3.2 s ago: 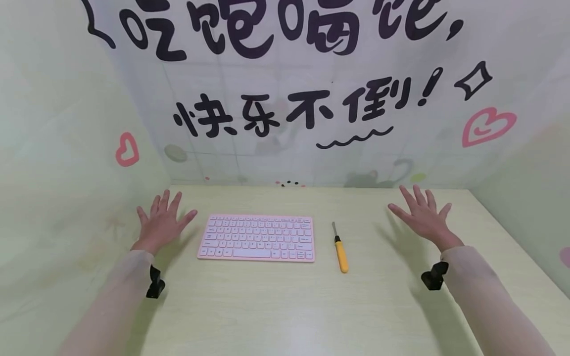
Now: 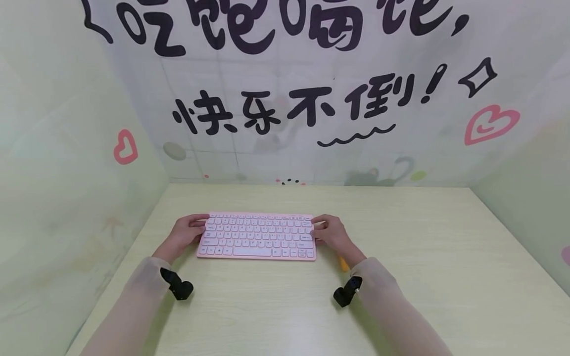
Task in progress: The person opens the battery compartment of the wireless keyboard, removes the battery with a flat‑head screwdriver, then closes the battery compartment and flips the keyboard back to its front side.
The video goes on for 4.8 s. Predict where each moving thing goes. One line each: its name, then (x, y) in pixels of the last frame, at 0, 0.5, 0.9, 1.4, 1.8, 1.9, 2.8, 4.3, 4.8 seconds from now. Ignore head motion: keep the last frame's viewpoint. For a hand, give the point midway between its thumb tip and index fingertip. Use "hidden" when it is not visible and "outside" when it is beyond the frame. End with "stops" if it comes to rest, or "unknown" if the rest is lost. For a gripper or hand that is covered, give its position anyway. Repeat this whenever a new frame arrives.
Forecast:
pink wireless keyboard: (257, 236) (260, 231) (261, 228) (260, 225) (259, 224) (259, 224) (256, 216) (248, 197) (245, 195)
left hand: (205, 221) (204, 217) (204, 210) (204, 207) (202, 204) (201, 203) (198, 191) (193, 160) (193, 158)
right hand: (312, 230) (316, 224) (319, 219) (320, 216) (320, 218) (320, 217) (314, 216) (295, 212) (278, 210)

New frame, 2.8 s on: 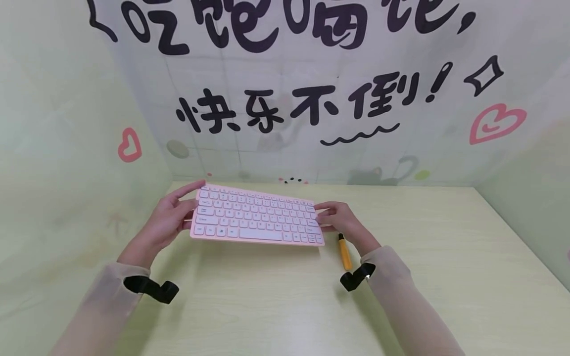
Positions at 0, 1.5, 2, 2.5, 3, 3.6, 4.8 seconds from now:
pink wireless keyboard: (258, 215) (250, 196) (248, 194) (243, 192) (241, 192) (243, 190) (258, 179)
left hand: (202, 190) (196, 159) (196, 157) (198, 156) (202, 158) (212, 157) (249, 141)
right hand: (316, 215) (297, 211) (280, 209) (256, 221) (251, 222) (258, 219) (271, 205)

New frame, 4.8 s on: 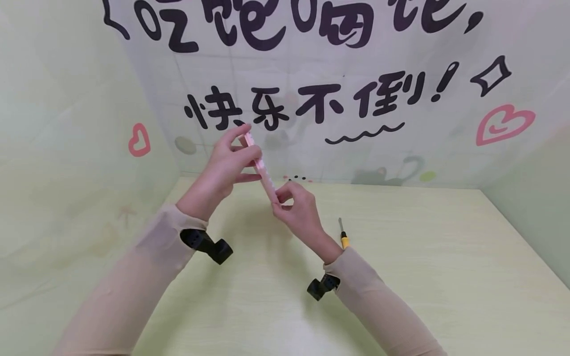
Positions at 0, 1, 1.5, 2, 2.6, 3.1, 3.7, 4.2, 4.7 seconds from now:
pink wireless keyboard: (264, 175) (280, 176) (283, 181) (283, 183) (286, 179) (293, 178) (296, 170) stops
small pink battery cover: hidden hidden hidden hidden hidden (288, 134) (299, 124) (307, 123) (314, 121)
left hand: (255, 137) (286, 133) (292, 134) (294, 136) (299, 144) (290, 163) (271, 187) (253, 203) (251, 201)
right hand: (275, 201) (290, 194) (292, 193) (295, 194) (299, 193) (306, 192) (312, 185) (316, 183) (321, 180)

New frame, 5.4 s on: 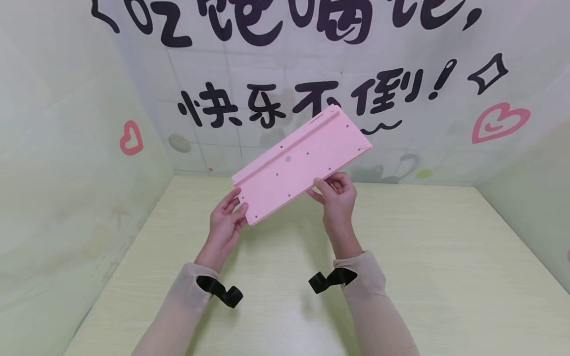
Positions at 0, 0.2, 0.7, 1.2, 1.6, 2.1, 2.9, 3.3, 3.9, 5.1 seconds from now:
pink wireless keyboard: (298, 165) (298, 163) (290, 165) (282, 169) (278, 176) (279, 186) (270, 205) (266, 214) (266, 224) (262, 234)
small pink battery cover: (317, 117) (318, 115) (313, 119) (309, 125) (311, 135) (315, 150) (308, 179) (305, 191) (304, 204) (299, 216)
left hand: (243, 197) (240, 194) (229, 192) (221, 192) (217, 193) (215, 196) (209, 203) (207, 209) (211, 217) (211, 229)
right hand: (321, 178) (322, 177) (329, 170) (345, 163) (346, 161) (343, 168) (332, 198) (327, 211) (324, 226) (317, 235)

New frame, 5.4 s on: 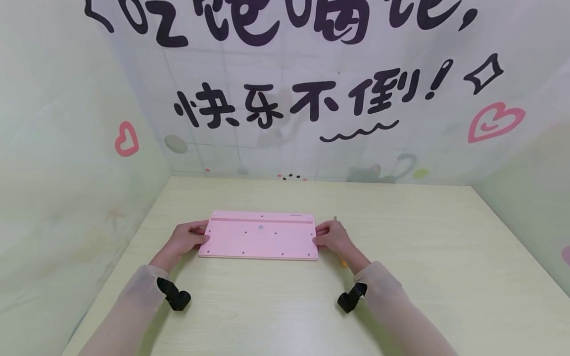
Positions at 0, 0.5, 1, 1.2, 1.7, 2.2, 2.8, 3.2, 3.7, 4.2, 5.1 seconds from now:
left hand: (208, 231) (210, 226) (221, 215) (231, 211) (261, 209) (284, 210) (298, 216) stops

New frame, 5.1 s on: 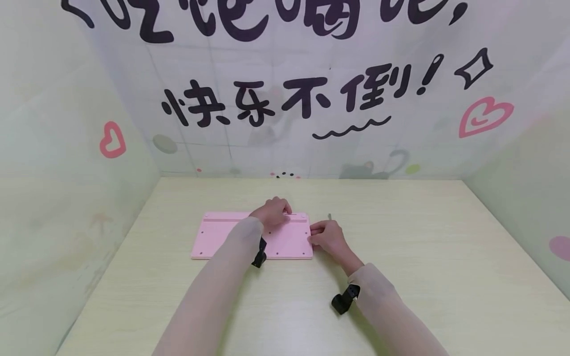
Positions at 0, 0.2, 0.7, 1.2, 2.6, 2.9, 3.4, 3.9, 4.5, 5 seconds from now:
small pink battery cover: (291, 216) (292, 216) (292, 215) (292, 214) (291, 212) (289, 209) (281, 208) stops
left hand: (291, 218) (291, 218) (292, 218) (291, 216) (289, 211) (284, 206) (277, 205) stops

